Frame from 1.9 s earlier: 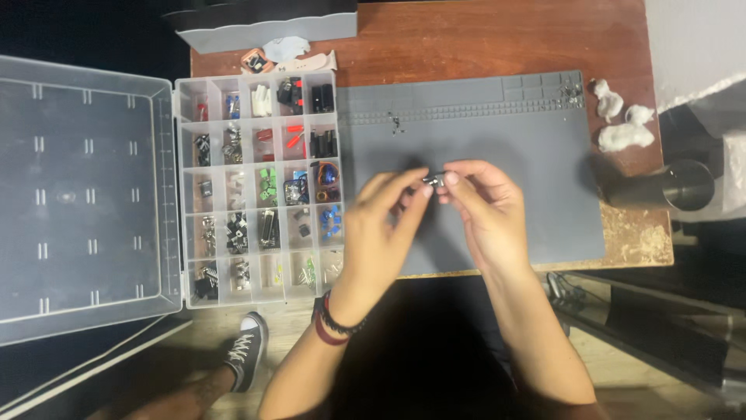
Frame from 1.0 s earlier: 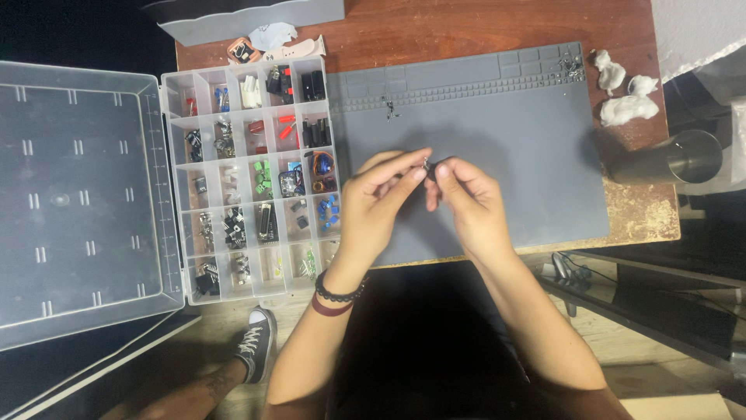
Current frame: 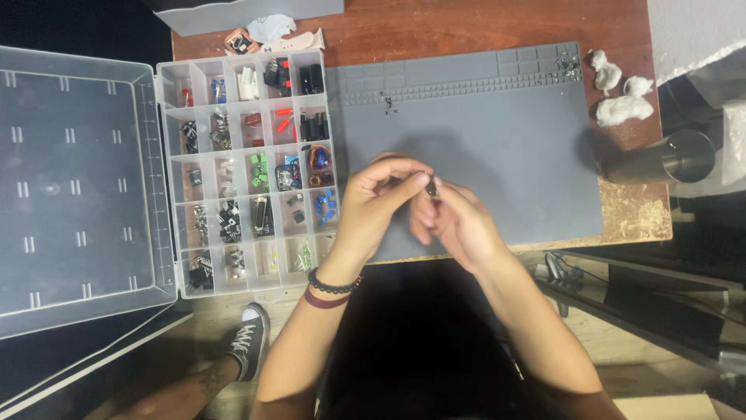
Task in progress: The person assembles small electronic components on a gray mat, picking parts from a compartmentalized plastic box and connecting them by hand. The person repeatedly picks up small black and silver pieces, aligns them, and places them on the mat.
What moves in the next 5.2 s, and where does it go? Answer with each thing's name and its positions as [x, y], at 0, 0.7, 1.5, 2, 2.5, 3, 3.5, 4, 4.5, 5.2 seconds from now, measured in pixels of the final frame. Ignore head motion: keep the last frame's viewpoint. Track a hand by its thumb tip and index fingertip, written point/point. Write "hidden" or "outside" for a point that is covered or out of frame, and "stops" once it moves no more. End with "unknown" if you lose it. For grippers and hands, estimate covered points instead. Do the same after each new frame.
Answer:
small black and silver switch: [431, 187] [332, 238] hidden hidden hidden hidden hidden hidden hidden hidden
small black diode with wire leads: hidden hidden hidden [396, 111] [428, 180] [425, 191] [405, 186] hidden hidden hidden
left hand: [429, 177]/[428, 163] [340, 244]/[327, 230] [203, 273]/[180, 264] [307, 208]/[305, 194] [424, 185]/[430, 177] [418, 190]/[424, 192] [393, 193]/[404, 184] [162, 141]/[177, 132] [213, 152]/[211, 152] [375, 134]/[377, 119]
right hand: [434, 178]/[424, 212] [408, 203]/[407, 224] [409, 125]/[408, 113] [403, 113]/[403, 113] [436, 175]/[429, 183] [423, 190]/[421, 189] [415, 180]/[413, 204] [407, 140]/[413, 156] [387, 109]/[392, 98] [413, 106]/[416, 115]

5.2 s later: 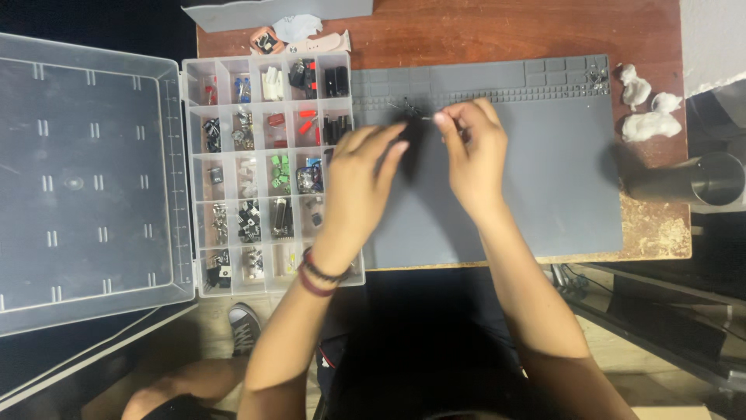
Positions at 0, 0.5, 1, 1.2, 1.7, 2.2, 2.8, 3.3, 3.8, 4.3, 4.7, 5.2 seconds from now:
small black diode with wire leads: [427, 118] [442, 162] [442, 171] [443, 172] [391, 185] [205, 116] hidden hidden hidden hidden hidden hidden
small black diode with wire leads: hidden hidden hidden hidden hidden hidden [413, 112] [424, 114] [438, 156] [451, 163] [448, 171] [448, 178]
left hand: [403, 142]/[405, 126] [439, 162]/[445, 170] [438, 173]/[439, 173] [438, 178]/[438, 173] [380, 187]/[387, 186] [197, 130]/[195, 128] [209, 132]/[203, 120] [299, 149]/[297, 150] [428, 141]/[437, 140] [448, 149]/[458, 145] [445, 155]/[457, 154] [442, 177]/[451, 176]
right hand: [439, 113]/[442, 123] [454, 147]/[443, 167] [450, 160]/[444, 177] [449, 162]/[444, 177] [396, 178]/[400, 186] [424, 121]/[428, 123] [424, 122]/[422, 117] [436, 120]/[435, 123] [449, 158]/[443, 166] [475, 155]/[455, 161] [472, 154]/[456, 158] [465, 168]/[457, 194]

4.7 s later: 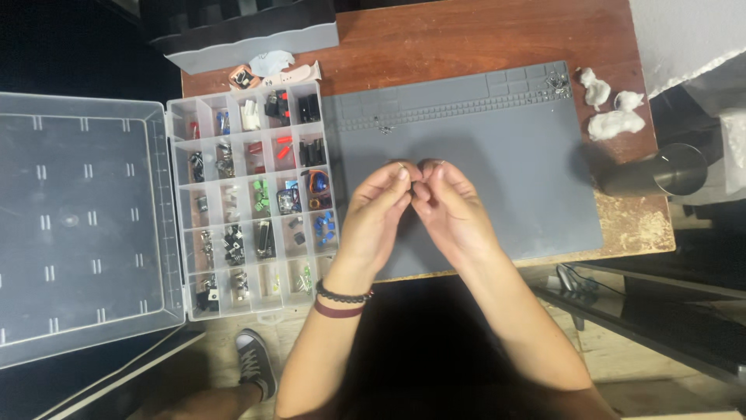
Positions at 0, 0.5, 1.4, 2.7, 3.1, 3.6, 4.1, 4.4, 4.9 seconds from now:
small black diode with wire leads: [415, 183] [412, 190] [406, 196] hidden hidden hidden hidden hidden hidden
small black diode with wire leads: hidden hidden hidden hidden hidden [391, 130] [414, 193] [421, 192] [411, 201]
left hand: [407, 169]/[421, 166] [407, 189]/[416, 188] [392, 188]/[403, 174] [198, 176]/[195, 170] [213, 190]/[211, 196] [343, 187]/[351, 175] [409, 191]/[412, 191] [417, 192]/[418, 189] [401, 197]/[407, 204]
right hand: [436, 165]/[423, 171] [425, 179]/[422, 204] [425, 173]/[417, 200] [409, 147]/[412, 139] [386, 125]/[380, 117] [394, 128]/[396, 129] [417, 190]/[422, 187] [427, 188]/[428, 188] [417, 203]/[411, 192]

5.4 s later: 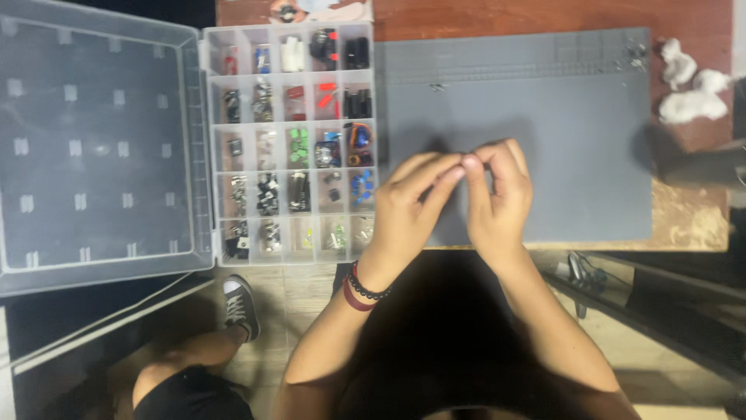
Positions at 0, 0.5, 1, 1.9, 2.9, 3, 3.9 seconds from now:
small black diode with wire leads: [438, 86] [438, 86] [438, 86] [438, 96] [481, 138] stops
left hand: [458, 172]/[464, 158] [310, 129]/[313, 132] [226, 114]/[223, 108] [350, 143]/[350, 143] [480, 140]/[485, 130] [478, 138]/[482, 129] [471, 139]/[478, 134]
right hand: [469, 154]/[468, 167] [440, 139]/[437, 177] [447, 101]/[454, 93] [442, 95]/[452, 96] [487, 133]/[485, 144] [491, 134]/[482, 145] [487, 138]/[492, 129]

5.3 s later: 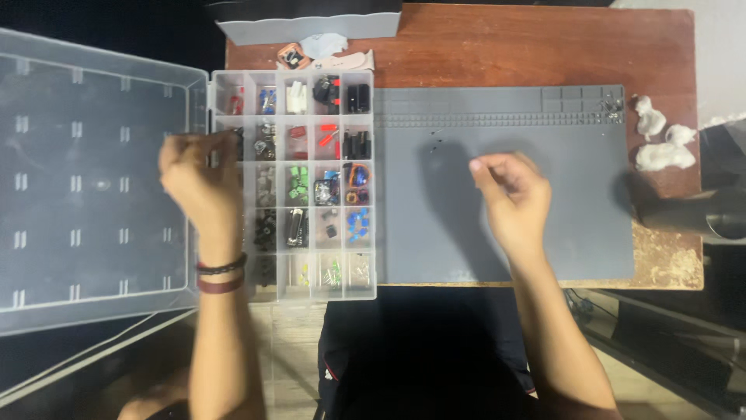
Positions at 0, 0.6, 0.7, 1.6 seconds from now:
tiny black component: [441, 141] [441, 141] [441, 144] [480, 195]
left hand: [229, 137]/[222, 138] [236, 147]/[236, 134] [268, 144]/[261, 144] [475, 195]/[470, 193]
right hand: [474, 161]/[474, 163] [446, 145]/[444, 140] [445, 144]/[448, 142] [486, 189]/[483, 193]

